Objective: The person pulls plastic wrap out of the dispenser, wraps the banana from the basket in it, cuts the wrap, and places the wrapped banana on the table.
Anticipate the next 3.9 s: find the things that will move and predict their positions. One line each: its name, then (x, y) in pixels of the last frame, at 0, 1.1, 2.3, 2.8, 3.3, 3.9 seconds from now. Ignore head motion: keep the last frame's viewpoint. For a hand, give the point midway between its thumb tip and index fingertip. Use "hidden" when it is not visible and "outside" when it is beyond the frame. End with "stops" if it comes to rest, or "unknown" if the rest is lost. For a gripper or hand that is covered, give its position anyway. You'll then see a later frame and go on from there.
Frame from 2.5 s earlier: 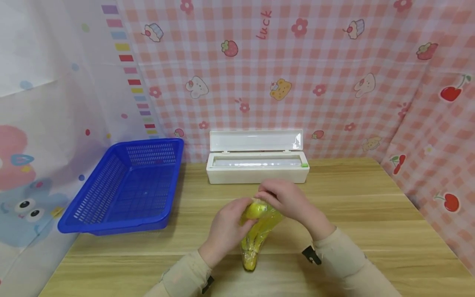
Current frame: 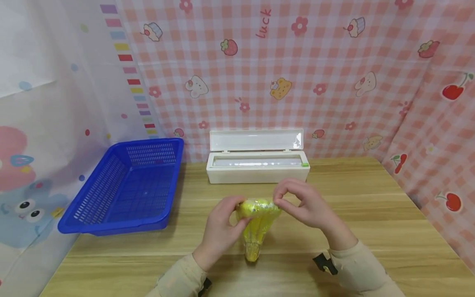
yellow banana bunch in clear plastic wrap: (257, 224) (259, 214) (264, 194) (261, 189) (260, 187) (257, 191)
left hand: (247, 207) (243, 199) (237, 195) stops
right hand: (272, 201) (271, 189) (273, 193) (276, 190) (277, 189) (269, 196)

